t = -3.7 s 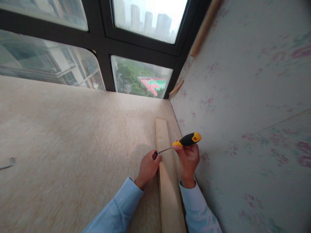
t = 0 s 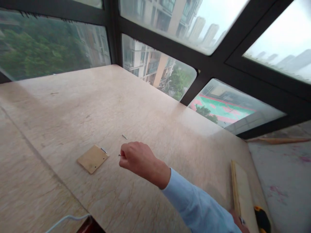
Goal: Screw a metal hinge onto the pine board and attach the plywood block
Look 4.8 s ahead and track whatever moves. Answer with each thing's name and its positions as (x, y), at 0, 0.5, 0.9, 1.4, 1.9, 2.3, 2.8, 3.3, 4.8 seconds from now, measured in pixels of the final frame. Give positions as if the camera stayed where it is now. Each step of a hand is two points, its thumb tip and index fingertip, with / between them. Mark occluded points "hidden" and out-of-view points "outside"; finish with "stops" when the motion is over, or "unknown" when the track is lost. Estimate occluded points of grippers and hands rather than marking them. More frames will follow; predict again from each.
yellow and black screwdriver: (263, 223) (263, 223) (263, 223) (263, 223) (263, 223) (263, 223) (263, 223) (263, 223) outside
small metal screw: (120, 155) (186, 175) (259, 215) (254, 228) (251, 229) (248, 227) (247, 228) (243, 229) (241, 229)
right hand: (123, 158)/(124, 157) (193, 181)/(182, 177) (273, 224)/(261, 213) outside/(259, 226) outside/(256, 232) outside outside outside outside

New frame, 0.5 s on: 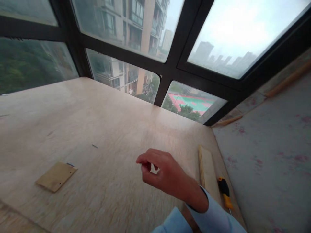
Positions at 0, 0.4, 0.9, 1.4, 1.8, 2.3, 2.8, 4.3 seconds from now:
yellow and black screwdriver: (225, 193) (225, 193) (225, 193) (225, 193) (225, 193) (225, 193) (225, 193) (276, 205)
small metal screw: (141, 164) (203, 180) (213, 195) (212, 197) (210, 196) (210, 197) (208, 200) (207, 200)
right hand: (145, 167)/(135, 166) (208, 182)/(202, 178) (222, 197)/(216, 192) (220, 200)/(215, 198) (218, 204)/(212, 199) (219, 205)/(211, 200) (216, 203)/(214, 208) (270, 217)/(259, 197)

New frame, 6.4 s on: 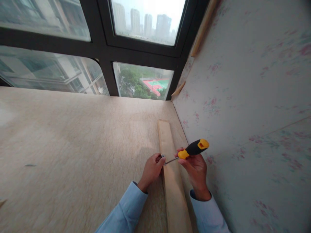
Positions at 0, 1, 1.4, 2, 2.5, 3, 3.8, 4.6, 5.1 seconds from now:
yellow and black screwdriver: (190, 151) (190, 152) (191, 151) (190, 151) (191, 149) (185, 152) (183, 153) (186, 154) (186, 155)
right hand: (179, 159)/(184, 151) (179, 160)/(183, 151) (180, 160)/(184, 151) (178, 159)/(182, 152) (179, 158)/(184, 150) (184, 158)/(179, 148) (176, 158)/(177, 151) (179, 160)/(183, 143) (178, 160)/(182, 146)

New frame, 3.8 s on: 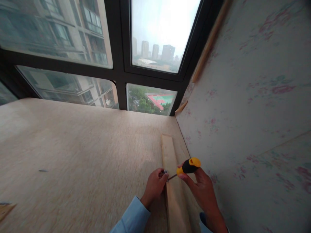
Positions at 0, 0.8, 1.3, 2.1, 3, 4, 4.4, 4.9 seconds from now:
yellow and black screwdriver: (186, 168) (189, 170) (189, 171) (189, 171) (190, 169) (191, 169) (191, 172) (191, 173)
right hand: (180, 173)/(181, 167) (183, 175)/(186, 159) (182, 175)/(185, 161) (184, 179)/(185, 163) (184, 175)/(185, 167) (192, 175)/(188, 159) (180, 177)/(186, 169) (183, 178)/(187, 169)

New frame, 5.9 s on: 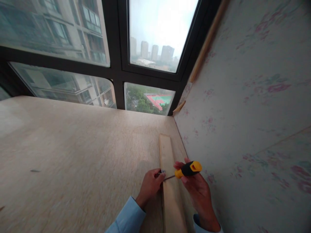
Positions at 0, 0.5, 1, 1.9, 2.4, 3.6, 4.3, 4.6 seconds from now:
right hand: (184, 176)/(185, 160) (185, 179)/(183, 160) (180, 180)/(182, 166) (178, 177)/(179, 168) (185, 181)/(184, 160) (179, 180)/(182, 165) (177, 178)/(184, 167) (181, 178)/(181, 164)

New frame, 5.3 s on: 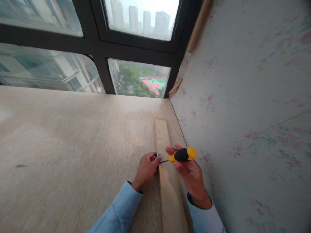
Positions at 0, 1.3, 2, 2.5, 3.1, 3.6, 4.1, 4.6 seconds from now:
small metal screw: (160, 162) (159, 162) (159, 161) (159, 162) (159, 165) (158, 167) stops
right hand: (176, 161)/(175, 146) (170, 162)/(179, 157) (172, 162)/(176, 154) (179, 162)/(174, 150) (174, 162)/(175, 153) (170, 161)/(179, 155) (168, 161)/(177, 153) (167, 162)/(181, 154)

